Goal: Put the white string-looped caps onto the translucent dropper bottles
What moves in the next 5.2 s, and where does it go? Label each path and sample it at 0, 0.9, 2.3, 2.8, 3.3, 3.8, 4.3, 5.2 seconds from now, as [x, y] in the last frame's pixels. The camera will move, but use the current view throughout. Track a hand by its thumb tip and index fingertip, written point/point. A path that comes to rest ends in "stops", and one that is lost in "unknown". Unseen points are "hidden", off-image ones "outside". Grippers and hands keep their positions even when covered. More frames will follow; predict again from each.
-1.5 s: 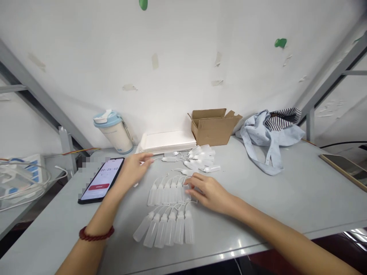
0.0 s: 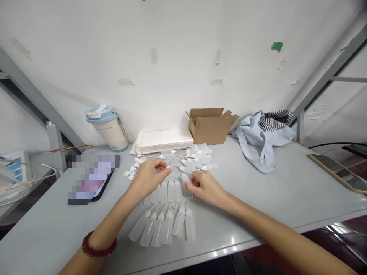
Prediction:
white string-looped cap: [169, 167] [181, 167] [186, 176] [185, 171] [185, 175] [185, 174] [187, 178] [187, 178]
translucent dropper bottle: [187, 179] [190, 174] [195, 178] [194, 175] [194, 177] [193, 175] [195, 178] [196, 178]
left hand: [171, 168]/[168, 171] [183, 166]/[181, 169] [187, 176]/[187, 174] [185, 170]/[185, 181] [184, 169]/[180, 183] [187, 172]/[186, 183] [188, 180]/[188, 180] [188, 179]/[186, 187]
right hand: [186, 184]/[195, 188] [188, 179]/[190, 175] [192, 169]/[198, 182] [194, 167]/[195, 183] [192, 168]/[196, 183] [194, 165]/[200, 181] [193, 165]/[203, 179] [193, 167]/[207, 179]

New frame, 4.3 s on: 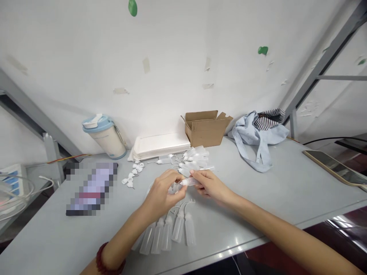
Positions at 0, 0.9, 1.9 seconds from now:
left hand: [185, 185]/[186, 184] [185, 184]/[183, 191] [183, 173]/[180, 192]
right hand: [189, 169]/[200, 182] [189, 171]/[204, 182] [190, 182]/[185, 178]

